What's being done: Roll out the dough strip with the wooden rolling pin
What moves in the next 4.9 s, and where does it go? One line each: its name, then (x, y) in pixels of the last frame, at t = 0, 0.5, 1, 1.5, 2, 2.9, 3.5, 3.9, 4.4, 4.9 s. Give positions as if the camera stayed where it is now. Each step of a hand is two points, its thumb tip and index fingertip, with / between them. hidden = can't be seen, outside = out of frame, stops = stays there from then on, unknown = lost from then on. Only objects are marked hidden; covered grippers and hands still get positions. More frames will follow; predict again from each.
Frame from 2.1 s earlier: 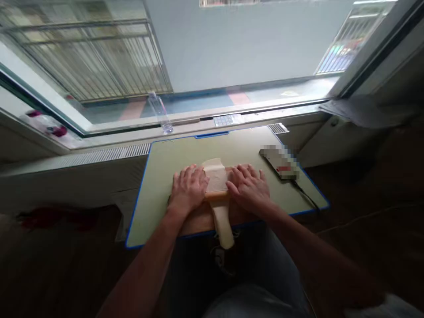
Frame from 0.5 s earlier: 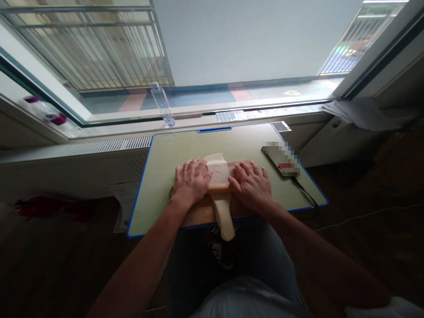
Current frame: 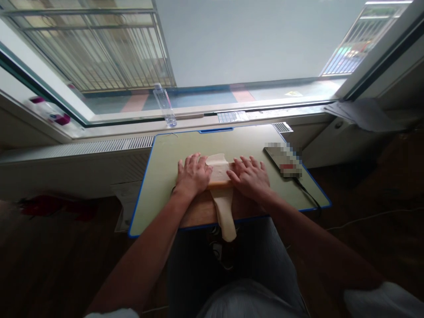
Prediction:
wooden rolling pin: (220, 185) (217, 180) (221, 194) (219, 185) (217, 174) (218, 185) (220, 189) (217, 179) (216, 177) (219, 191)
left hand: (210, 165)/(207, 157) (207, 156)/(204, 150) (212, 179)/(206, 169) (209, 168)/(205, 160) (205, 151)/(201, 147) (208, 166)/(205, 159) (210, 173)/(205, 164) (207, 160)/(204, 153) (206, 154)/(203, 149) (209, 172)/(205, 163)
right hand: (229, 170)/(235, 159) (226, 162)/(234, 152) (232, 182)/(238, 168) (228, 172)/(233, 161) (225, 154)/(232, 145) (228, 172)/(234, 160) (230, 176)/(234, 164) (225, 164)/(231, 153) (225, 157)/(230, 148) (230, 180)/(235, 168)

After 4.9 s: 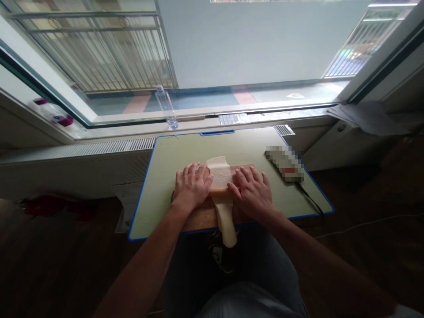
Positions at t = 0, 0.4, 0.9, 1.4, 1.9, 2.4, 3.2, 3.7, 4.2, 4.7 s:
wooden rolling pin: (220, 194) (220, 194) (217, 181) (217, 178) (218, 186) (220, 195) (217, 181) (217, 178) (219, 186) (220, 194)
left hand: (210, 176)/(205, 166) (211, 179)/(207, 169) (207, 160)/(203, 154) (206, 155)/(203, 150) (209, 166)/(205, 160) (211, 184)/(206, 173) (208, 162)/(203, 155) (207, 159)/(203, 153) (210, 171)/(205, 163) (210, 184)/(207, 174)
right hand: (230, 183)/(236, 171) (229, 187)/(234, 173) (223, 165)/(231, 155) (223, 158)/(231, 151) (226, 174)/(233, 162) (229, 189)/(236, 175) (222, 166)/(229, 156) (222, 162)/(229, 153) (225, 176)/(231, 166) (228, 190)/(235, 175)

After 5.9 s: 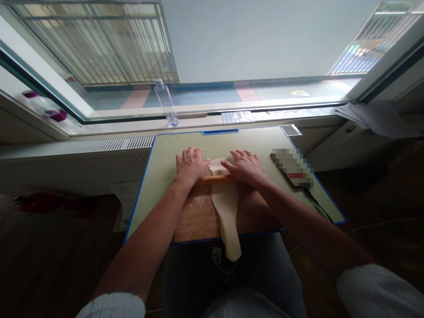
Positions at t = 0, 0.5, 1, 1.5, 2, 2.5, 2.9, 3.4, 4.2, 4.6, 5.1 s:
wooden rolling pin: (218, 179) (219, 186) (222, 195) (221, 190) (217, 180) (218, 181) (219, 186) (220, 191) (217, 179) stops
left hand: (208, 158)/(202, 152) (211, 168)/(206, 160) (213, 182)/(207, 171) (212, 177)/(207, 168) (208, 162)/(203, 154) (209, 164)/(204, 156) (211, 172)/(206, 163) (211, 179)/(205, 170) (209, 162)/(202, 154) (208, 159)/(202, 152) (209, 163)/(203, 156)
right hand: (222, 161)/(230, 152) (225, 173)/(232, 160) (228, 188)/(235, 172) (226, 182)/(233, 169) (223, 166)/(228, 156) (224, 167)/(229, 157) (225, 176)/(231, 164) (226, 185)/(233, 171) (224, 165)/(229, 156) (223, 162)/(228, 153) (224, 167)/(229, 158)

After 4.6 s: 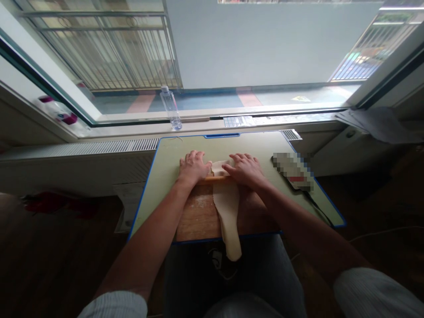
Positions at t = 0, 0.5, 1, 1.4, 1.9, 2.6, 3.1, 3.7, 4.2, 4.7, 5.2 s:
wooden rolling pin: (219, 179) (218, 182) (220, 187) (220, 188) (220, 183) (220, 182) (221, 189) (221, 191) (219, 181) (219, 176) (218, 181)
left hand: (210, 162)/(204, 154) (210, 166)/(205, 159) (212, 174)/(206, 166) (212, 175)/(207, 168) (210, 167)/(206, 161) (210, 166)/(205, 159) (211, 175)/(206, 168) (211, 178)/(205, 169) (210, 166)/(205, 157) (209, 157)/(203, 150) (209, 164)/(204, 156)
right hand: (224, 164)/(229, 156) (226, 169)/(230, 160) (227, 178)/(232, 170) (226, 179)/(232, 171) (226, 171)/(230, 164) (226, 169)/(231, 160) (227, 181)/(234, 172) (227, 185)/(235, 172) (224, 169)/(230, 160) (223, 160)/(230, 152) (225, 169)/(230, 160)

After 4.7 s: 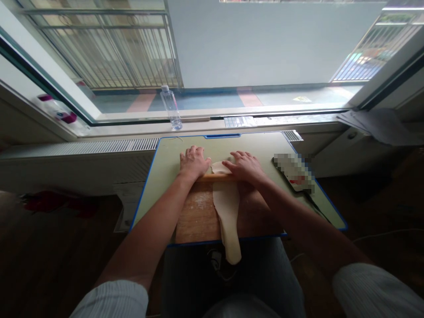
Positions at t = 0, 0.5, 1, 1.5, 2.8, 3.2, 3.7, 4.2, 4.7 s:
wooden rolling pin: (219, 177) (218, 182) (224, 203) (225, 203) (225, 204) (226, 206) (223, 212) (223, 207) (220, 193)
left hand: (209, 158)/(203, 150) (209, 165)/(204, 157) (211, 197)/(208, 184) (211, 199)/(209, 183) (211, 201)/(208, 184) (210, 204)/(207, 187) (210, 229)/(209, 206) (211, 213)/(208, 193) (210, 187)/(206, 175)
right hand: (223, 161)/(230, 153) (225, 170)/(230, 161) (228, 207)/(235, 185) (229, 210)/(236, 187) (227, 210)/(236, 188) (227, 213)/(236, 189) (230, 234)/(236, 203) (226, 216)/(235, 191) (222, 184)/(231, 170)

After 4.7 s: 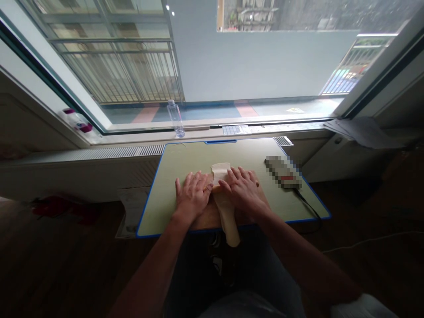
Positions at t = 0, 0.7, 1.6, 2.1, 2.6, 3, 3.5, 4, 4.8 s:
wooden rolling pin: (219, 189) (219, 191) (220, 192) (218, 191) (219, 200) (218, 191) (219, 196) (219, 193) (218, 187)
left hand: (211, 183)/(207, 174) (212, 186)/(207, 176) (212, 188)/(207, 178) (208, 173)/(203, 167) (207, 188)/(204, 176) (208, 174)/(204, 168) (210, 184)/(205, 173) (211, 179)/(206, 170) (210, 169)/(203, 163)
right hand: (221, 181)/(229, 169) (221, 186)/(228, 175) (225, 184)/(230, 173) (227, 177)/(232, 167) (231, 189)/(234, 176) (225, 176)/(232, 164) (228, 183)/(234, 171) (226, 179)/(234, 166) (224, 169)/(232, 160)

